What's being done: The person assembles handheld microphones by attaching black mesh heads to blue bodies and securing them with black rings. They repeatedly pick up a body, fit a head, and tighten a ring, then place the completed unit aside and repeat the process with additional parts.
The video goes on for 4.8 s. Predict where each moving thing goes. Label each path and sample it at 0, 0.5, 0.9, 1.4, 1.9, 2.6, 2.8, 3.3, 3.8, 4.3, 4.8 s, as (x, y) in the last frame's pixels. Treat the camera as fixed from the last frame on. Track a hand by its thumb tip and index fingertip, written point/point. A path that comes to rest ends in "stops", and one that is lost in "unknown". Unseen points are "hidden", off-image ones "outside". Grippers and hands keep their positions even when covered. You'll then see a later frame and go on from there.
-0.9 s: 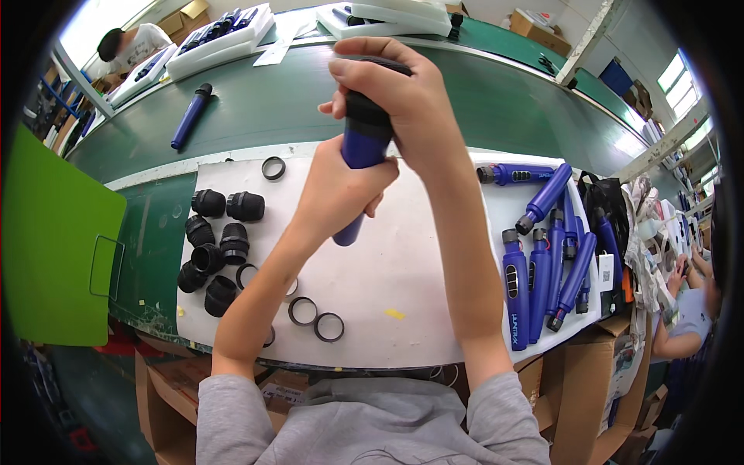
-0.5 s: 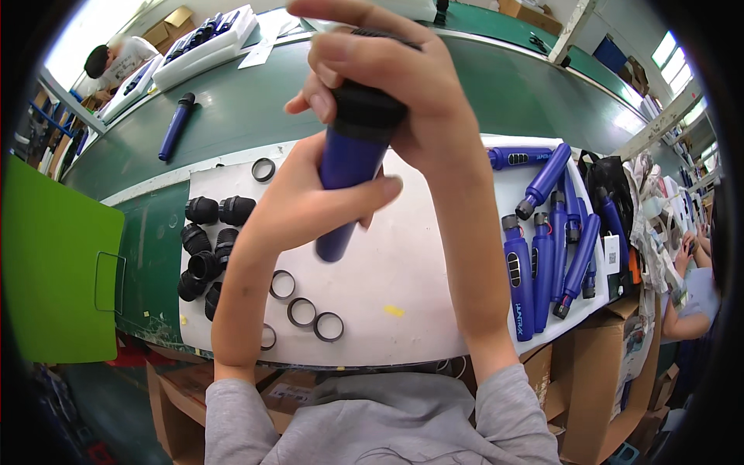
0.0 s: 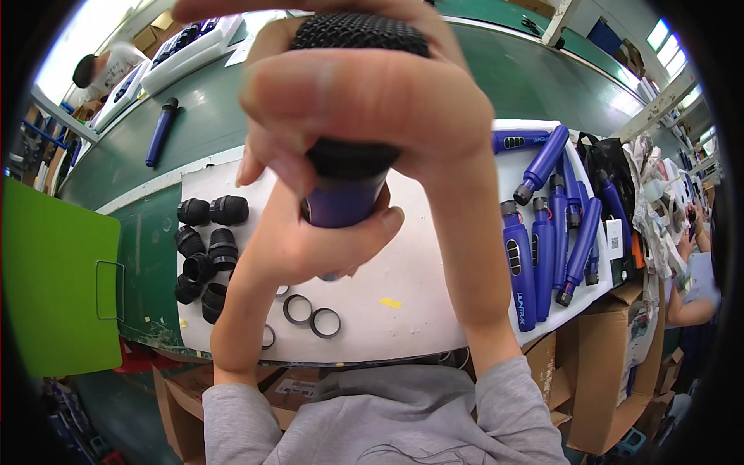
blue microphone with black mesh head: (346, 180) (312, 129) (328, 189) (362, 176) (342, 139) (333, 109) (335, 113) (354, 136) (379, 182) (379, 201) (417, 218)
left hand: (391, 229)/(374, 203) (366, 145)/(337, 132) (349, 257)/(370, 223) (390, 229)/(384, 225) (389, 167)/(366, 183) (366, 119)/(354, 124) (368, 127)/(350, 131) (385, 140)/(383, 147) (393, 172)/(413, 166) (402, 207)/(393, 170) (437, 268)/(411, 192)
right hand: (275, 91)/(226, 41) (252, 42)/(283, 4) (256, 133)/(200, 51) (338, 126)/(220, 76) (272, 13)/outside outside/(331, 2) (321, 21)/(321, 25) (368, 12)/outside (455, 52)/outside (428, 45)/(333, 79) (530, 102)/(371, 27)

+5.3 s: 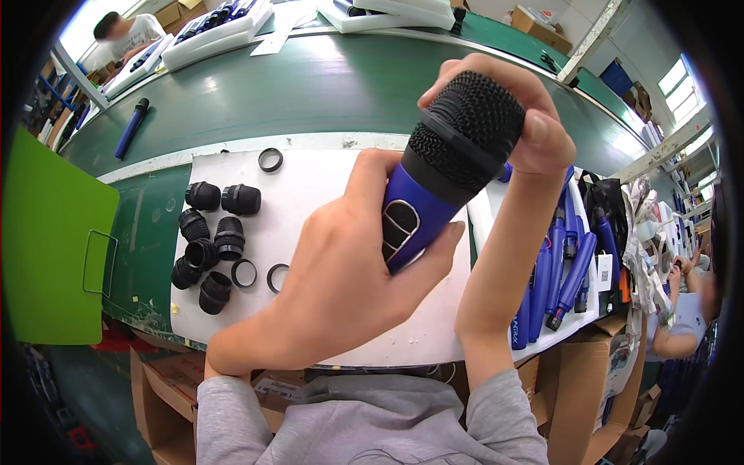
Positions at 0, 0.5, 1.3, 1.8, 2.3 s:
blue microphone with black mesh head: (421, 203) (402, 176) (310, 113) (409, 73) (440, 92)
left hand: (443, 232)/(417, 178) (413, 201)/(372, 147) (292, 89)/(314, 99) (225, 83)/(252, 51) (420, 179)/(423, 149)
right hand: (547, 129)/(420, 94) (485, 127)/(429, 65) (355, 153)/(367, 130) (402, 103)/(421, 101) (431, 116)/(448, 106)

